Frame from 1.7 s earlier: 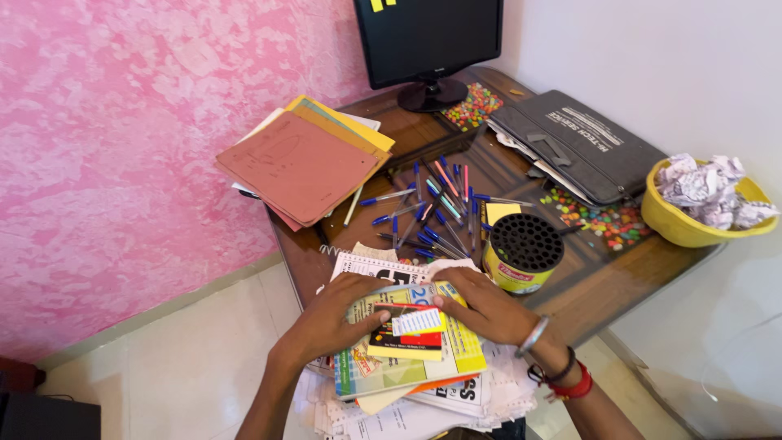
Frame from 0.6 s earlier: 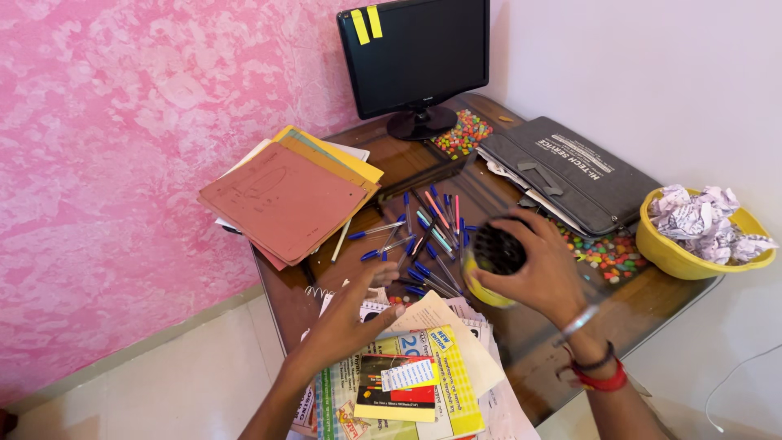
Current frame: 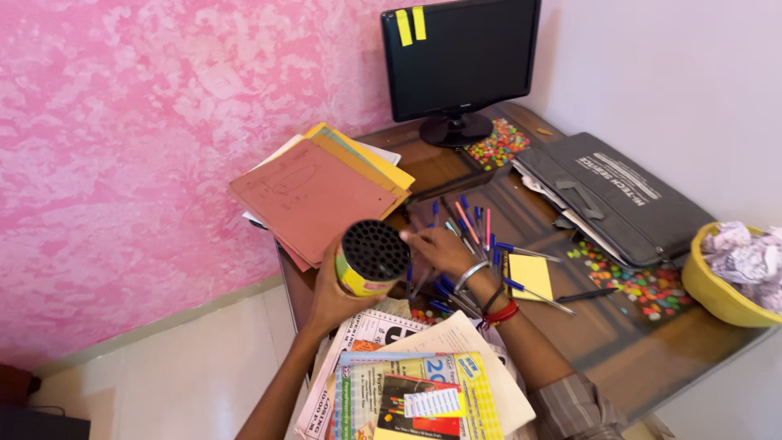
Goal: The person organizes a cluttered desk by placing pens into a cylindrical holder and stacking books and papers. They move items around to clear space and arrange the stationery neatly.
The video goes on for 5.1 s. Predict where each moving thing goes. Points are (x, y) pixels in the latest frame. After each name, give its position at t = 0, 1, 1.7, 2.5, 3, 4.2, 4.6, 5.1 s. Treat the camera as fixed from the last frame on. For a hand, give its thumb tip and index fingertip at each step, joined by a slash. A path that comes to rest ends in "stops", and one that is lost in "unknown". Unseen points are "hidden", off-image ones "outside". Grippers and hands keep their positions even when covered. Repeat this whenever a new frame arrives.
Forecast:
yellow cylindrical pen holder: (371, 258) (361, 251) stops
blue-capped ballpoint pen: hidden (417, 207) (390, 231) (383, 248) stops
blue-capped ballpoint pen: hidden hidden hidden hidden hidden (412, 208) (391, 221) (381, 236)
right hand: (404, 234)/(411, 244) (429, 187)/(440, 173) (395, 216)/(403, 197) (382, 257)/(387, 244) (383, 258)/(388, 244) (429, 188)/(433, 172) (401, 208)/(401, 191) (388, 241)/(382, 228)

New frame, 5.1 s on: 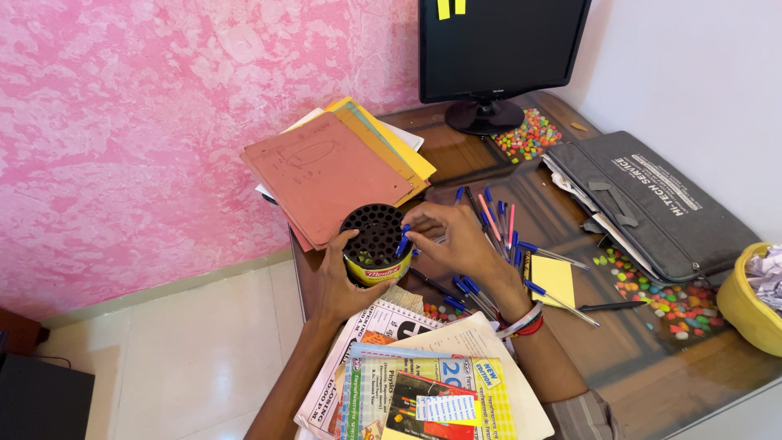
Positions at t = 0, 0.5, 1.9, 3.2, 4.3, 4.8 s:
blue-capped ballpoint pen: hidden (415, 254) (412, 236) hidden (414, 232) (414, 232)
blue-capped ballpoint pen: hidden hidden hidden (391, 239) (378, 263) (378, 263)
right hand: (409, 237)/(405, 223) (420, 271)/(425, 256) (408, 227)/(406, 211) (407, 230)/(413, 210) (458, 299)/(458, 277) (461, 259)/(463, 241)

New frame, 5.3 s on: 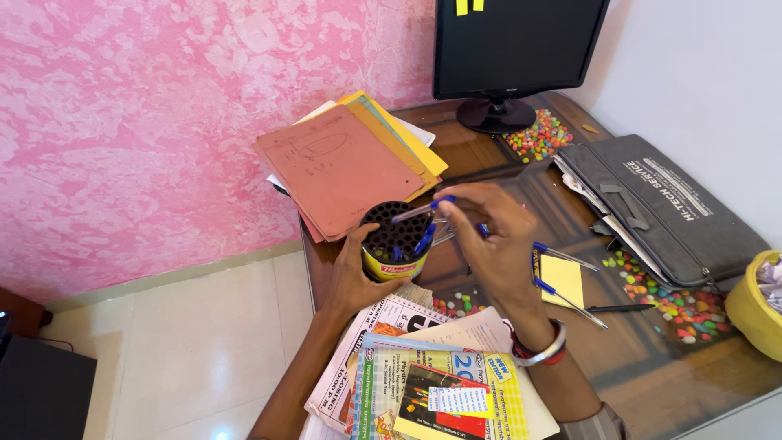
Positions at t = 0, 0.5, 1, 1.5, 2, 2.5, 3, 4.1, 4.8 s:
blue-capped ballpoint pen: (423, 209) (390, 234) (380, 238) stops
blue-capped ballpoint pen: hidden hidden hidden hidden (493, 199) (398, 218) (378, 226) (364, 232) (364, 232)
dark pen with pale pink clip: hidden hidden hidden (473, 250) (473, 250) hidden hidden (471, 254) (426, 201)
right hand: (443, 208)/(446, 193) (399, 240)/(399, 221) (418, 222)/(411, 208) (476, 257)/(479, 249) (493, 204)/(506, 191) (414, 221)/(420, 200) (395, 241)/(389, 226) (486, 260)/(472, 248) (433, 203)/(436, 173)

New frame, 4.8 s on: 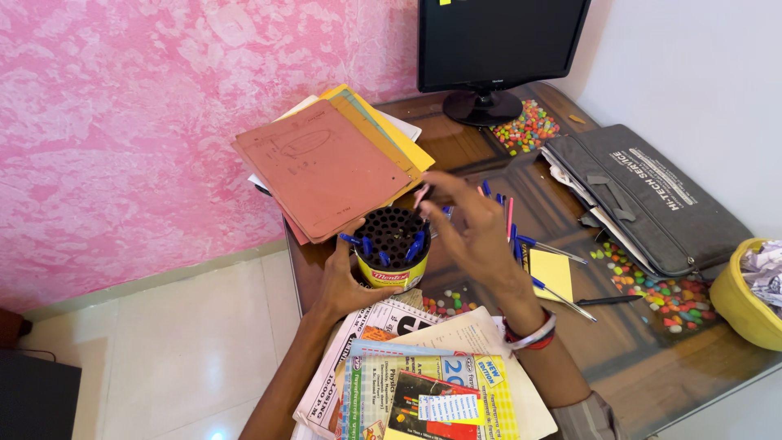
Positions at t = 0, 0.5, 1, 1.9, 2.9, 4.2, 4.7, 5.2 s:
dark pen with pale pink clip: (418, 202) (391, 223) (383, 243) stops
blue-capped ballpoint pen: hidden hidden hidden (472, 250) (411, 219) (401, 232) stops
blue-capped ballpoint pen: hidden hidden hidden hidden hidden hidden (463, 185) (411, 232)
right hand: (425, 204)/(427, 173) (398, 227)/(394, 201) (411, 219)/(402, 204) (473, 260)/(479, 244) (410, 225)/(413, 210) (465, 233)/(475, 228) (487, 171)/(487, 165) (424, 216)/(426, 204)

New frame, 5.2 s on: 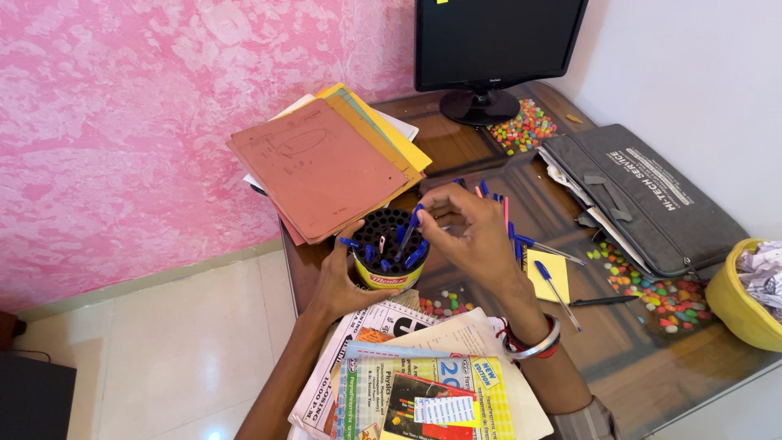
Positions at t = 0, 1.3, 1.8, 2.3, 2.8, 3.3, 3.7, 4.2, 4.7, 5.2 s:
blue-capped ballpoint pen: (408, 232) (398, 250) stops
turquoise pen: hidden (473, 221) (458, 197) (427, 209) (416, 222) stops
blue-capped ballpoint pen: hidden hidden hidden hidden hidden (440, 230) (462, 231) (481, 189) (440, 195) (417, 215)
left hand: (396, 293)/(361, 220) (396, 295)/(360, 222) (396, 295)/(362, 222) (395, 296)/(360, 221) (396, 294)/(360, 221) (396, 294)/(368, 230) (394, 292)/(366, 229) (397, 293)/(370, 231) (399, 296)/(375, 230) (399, 298)/(377, 233)
right hand: (421, 216)/(423, 205) (468, 229)/(472, 218) (471, 182)/(478, 165) (442, 192)/(443, 170) (427, 213)/(422, 197) (449, 226)/(442, 214) (468, 236)/(470, 232) (454, 204)/(452, 201) (424, 214)/(423, 214) (438, 208)/(429, 192)

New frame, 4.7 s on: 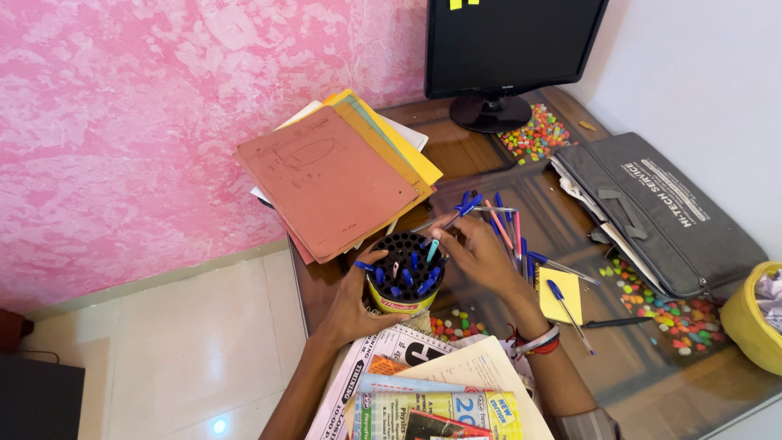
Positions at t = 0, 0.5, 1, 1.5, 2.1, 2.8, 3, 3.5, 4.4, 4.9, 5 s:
blue-capped ballpoint pen: (452, 216) (428, 238) (433, 228) (433, 228) (433, 228) (433, 228) (433, 228) (433, 228) (433, 228) hidden hidden
blue-capped ballpoint pen: (492, 209) (492, 209) (492, 209) (490, 212) (446, 196) (429, 209) (424, 214) (416, 230) stops
blue-capped ballpoint pen: hidden hidden hidden hidden hidden hidden hidden (443, 215) (456, 193) (426, 214) (424, 215)
left hand: (407, 320)/(383, 250) (407, 320)/(385, 252) (405, 314)/(379, 247) (410, 307)/(389, 239) (413, 304)/(392, 241) (412, 306)/(392, 243) (414, 305)/(392, 243) (410, 303)/(390, 240) (406, 297)/(389, 237) stops
right hand: (435, 235)/(433, 233) (449, 229)/(440, 211) (459, 224)/(472, 224) (462, 235)/(473, 234) (438, 221)/(439, 216) (419, 235)/(421, 226) (418, 239)/(418, 223) (473, 203)/(471, 188) (464, 191)/(476, 157) (428, 218)/(424, 188) (430, 216)/(424, 190)

